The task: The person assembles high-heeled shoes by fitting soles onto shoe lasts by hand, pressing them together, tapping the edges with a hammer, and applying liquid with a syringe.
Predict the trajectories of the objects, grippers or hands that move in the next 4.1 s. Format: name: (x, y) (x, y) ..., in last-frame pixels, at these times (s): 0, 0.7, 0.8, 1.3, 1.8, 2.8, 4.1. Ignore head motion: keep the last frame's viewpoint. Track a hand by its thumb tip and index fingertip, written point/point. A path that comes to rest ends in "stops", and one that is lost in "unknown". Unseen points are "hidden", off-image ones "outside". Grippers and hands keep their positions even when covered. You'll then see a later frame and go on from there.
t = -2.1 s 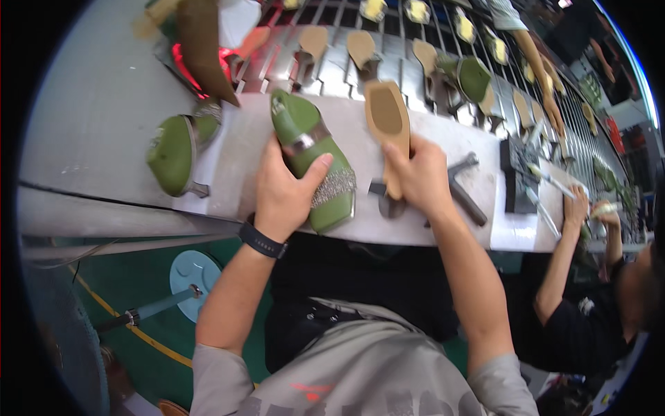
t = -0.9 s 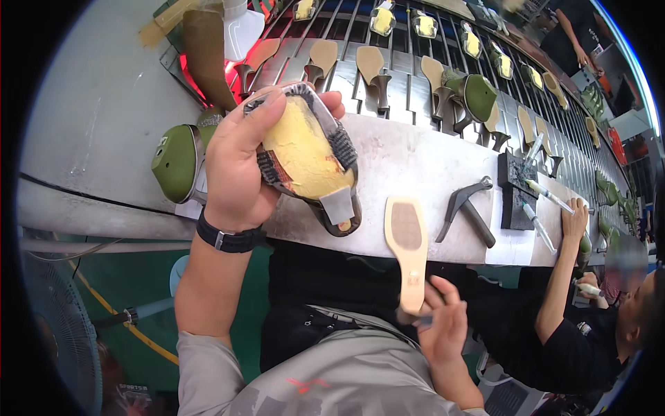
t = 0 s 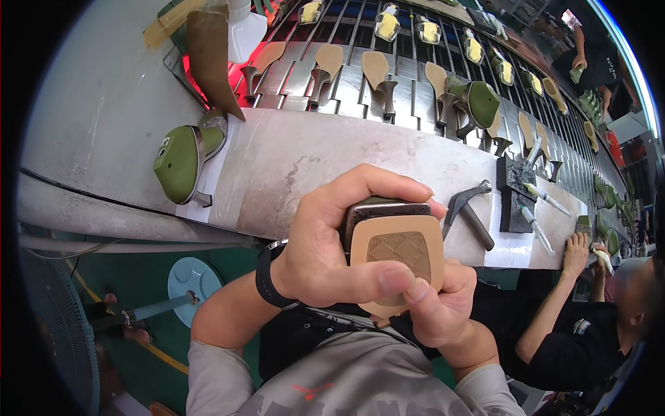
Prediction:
green shoe last with glitter-strap upper: (376, 216) (370, 216) (370, 215) (379, 204) (381, 202) (313, 234) (348, 172)
tan sole with metallic high heel: (397, 260) (397, 258) (397, 258) (430, 207) (430, 206) (293, 277) (343, 221)
left hand: (400, 279)/(418, 187) (406, 284)/(420, 191) (397, 269)/(421, 191) (372, 106)/(434, 124) (403, 171)/(423, 117) (265, 219)/(267, 199) (322, 218)/(326, 202)
right hand: (405, 278)/(388, 290) (408, 278)/(384, 270) (406, 279)/(381, 275) (450, 198)/(411, 216) (447, 196)/(414, 210) (327, 299)/(331, 292) (364, 224)/(375, 215)

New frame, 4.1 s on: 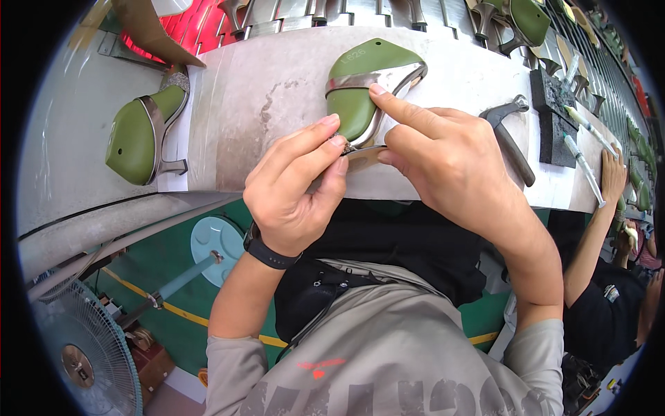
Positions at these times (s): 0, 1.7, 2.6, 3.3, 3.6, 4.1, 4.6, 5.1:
green shoe last with glitter-strap upper: (364, 92) (317, 153) (329, 149) (362, 151) (367, 151) (365, 159) (376, 157) (373, 149)
tan sole with metallic high heel: (366, 156) (340, 191) (353, 157) (393, 135) (399, 140) (397, 144) (408, 144) (402, 135)
left hand: (338, 154)/(340, 135) (262, 86)/(356, 104) (299, 33)/(367, 61) (367, 20)/(392, 45) (368, 18)/(392, 45) (358, 11)/(394, 33) (361, 10)/(389, 32) (391, 25)/(397, 36)
right hand: (394, 156)/(407, 145) (366, 192)/(363, 168) (359, 114)/(361, 86) (372, 95)/(396, 118) (376, 102)/(402, 118) (386, 124)/(425, 129) (384, 96)/(409, 114) (394, 160)/(421, 142)

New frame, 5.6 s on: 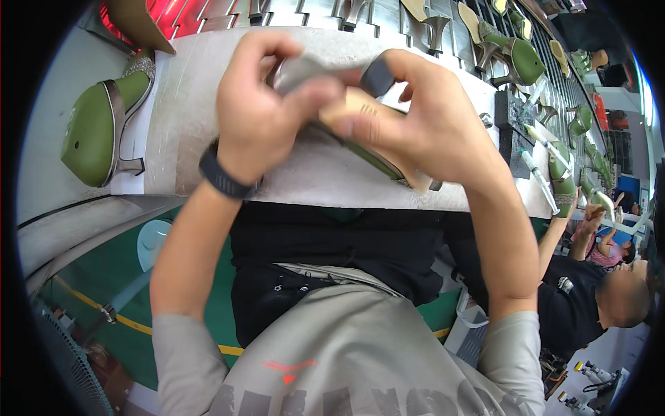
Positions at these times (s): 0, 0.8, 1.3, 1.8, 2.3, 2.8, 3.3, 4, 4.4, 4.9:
green shoe last with glitter-strap upper: (348, 135) (360, 144) (360, 137) (371, 134) (371, 132) (372, 128) (371, 137) (376, 121) (388, 122) (400, 116)
tan sole with metallic high heel: (372, 120) (354, 189) (353, 188) (366, 175) (367, 169) (367, 167) (368, 166) (386, 157) (400, 148) (410, 138)
dark cobbler's hammer: (485, 121) (485, 121) (485, 121) (485, 121) (485, 121) (485, 121) (485, 121) (485, 121) (485, 121) (460, 143)
left hand: (350, 93)/(310, 53) (340, 184)/(330, 145) (336, 173)/(335, 144) (343, 167)/(340, 147) (345, 162)/(341, 151) (341, 161)/(338, 156) (349, 162)/(360, 104) (356, 154)/(360, 93) (380, 157)/(392, 100) (402, 147)/(408, 68)
right hand: (358, 121)/(386, 101) (361, 161)/(385, 157) (364, 175)/(387, 172) (373, 171)/(395, 158) (378, 169)/(399, 156) (377, 163)/(399, 159) (383, 147)/(387, 119) (398, 157)/(408, 89) (396, 160)/(399, 92) (462, 158)/(472, 125)

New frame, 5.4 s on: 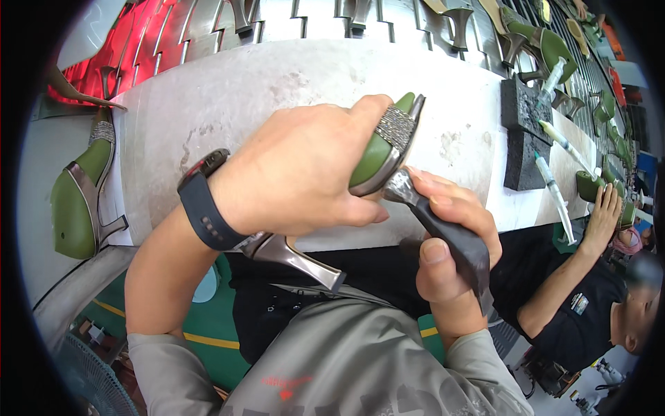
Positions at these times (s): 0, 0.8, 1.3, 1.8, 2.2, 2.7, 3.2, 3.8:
green shoe last with glitter-strap upper: (372, 156) (353, 152) (368, 154) (373, 170) (370, 147) (383, 164) (332, 170) (377, 148)
tan sole with metallic high heel: (369, 196) (357, 199) (385, 179) (392, 181) (388, 181) (392, 176) (402, 163) (382, 182)
dark cobbler's hammer: (449, 234) (358, 296) (493, 220) (472, 182) (493, 176) (507, 109) (461, 250) (480, 210)
left hand: (365, 198)/(384, 102) (370, 153)/(383, 102) (375, 189)/(390, 90) (369, 201)/(414, 82) (367, 197)/(419, 88) (363, 197)/(400, 79) (373, 188)/(403, 78) (365, 190)/(381, 94)
right hand: (421, 242)/(439, 195) (322, 260)/(328, 230) (463, 206)/(467, 166) (473, 180)/(453, 148) (454, 183)/(455, 145) (467, 107)/(454, 89) (418, 225)/(423, 186) (427, 205)/(440, 166)

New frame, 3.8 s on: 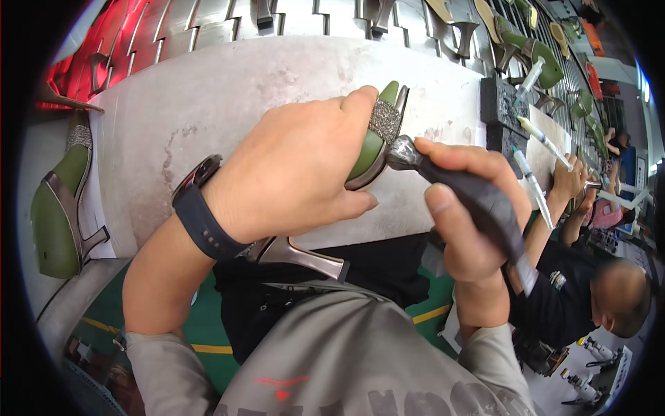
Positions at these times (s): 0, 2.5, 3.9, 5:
green shoe last with glitter-strap upper: (366, 146) (307, 275) (265, 194) (256, 186)
tan sole with metallic high heel: (372, 179) (355, 196) (316, 179) (322, 192)
dark cobbler's hammer: (473, 203) (501, 317) (416, 323) (382, 139)
left hand: (354, 187)/(369, 92) (417, 308)/(435, 335) (343, 241)/(316, 228) (326, 247)/(325, 239)
right hand: (420, 199)/(433, 162) (462, 352)/(469, 323) (371, 331)/(361, 309) (306, 144)/(301, 112)

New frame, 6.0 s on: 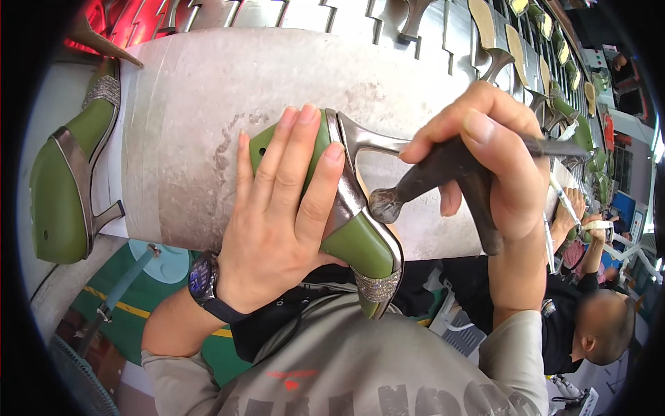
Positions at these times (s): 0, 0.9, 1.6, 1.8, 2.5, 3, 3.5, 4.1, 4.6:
green shoe last with glitter-strap upper: (345, 213) outside outside stops
tan sole with metallic high heel: (382, 224) outside outside stops
dark cobbler's hammer: (462, 166) (492, 168) stops
green shoe last with glitter-strap upper: (574, 75) (574, 75) (574, 75) (574, 75) (573, 68) (600, 47) (282, 227) (234, 183) (236, 178)
tan sole with metallic high heel: hidden hidden (592, 146) (574, 138) (584, 119) (593, 103) (397, 160) (396, 132) (366, 126)
left hand: (348, 243)/(345, 137) outside (413, 140)/(430, 96) (406, 164)/(417, 103) (366, 186)/(364, 137) (440, 134)/(457, 88) (334, 174)/(356, 118) (246, 176)/(247, 113) (308, 242)/(283, 79)
right hand: (473, 111)/(438, 136) outside (603, 104)/(604, 109) (576, 149)/(576, 147) (560, 76)/(573, 76) (602, 77)/(603, 74) (380, 204)/(385, 127) (485, 106)/(447, 89) (376, 163)/(371, 198)

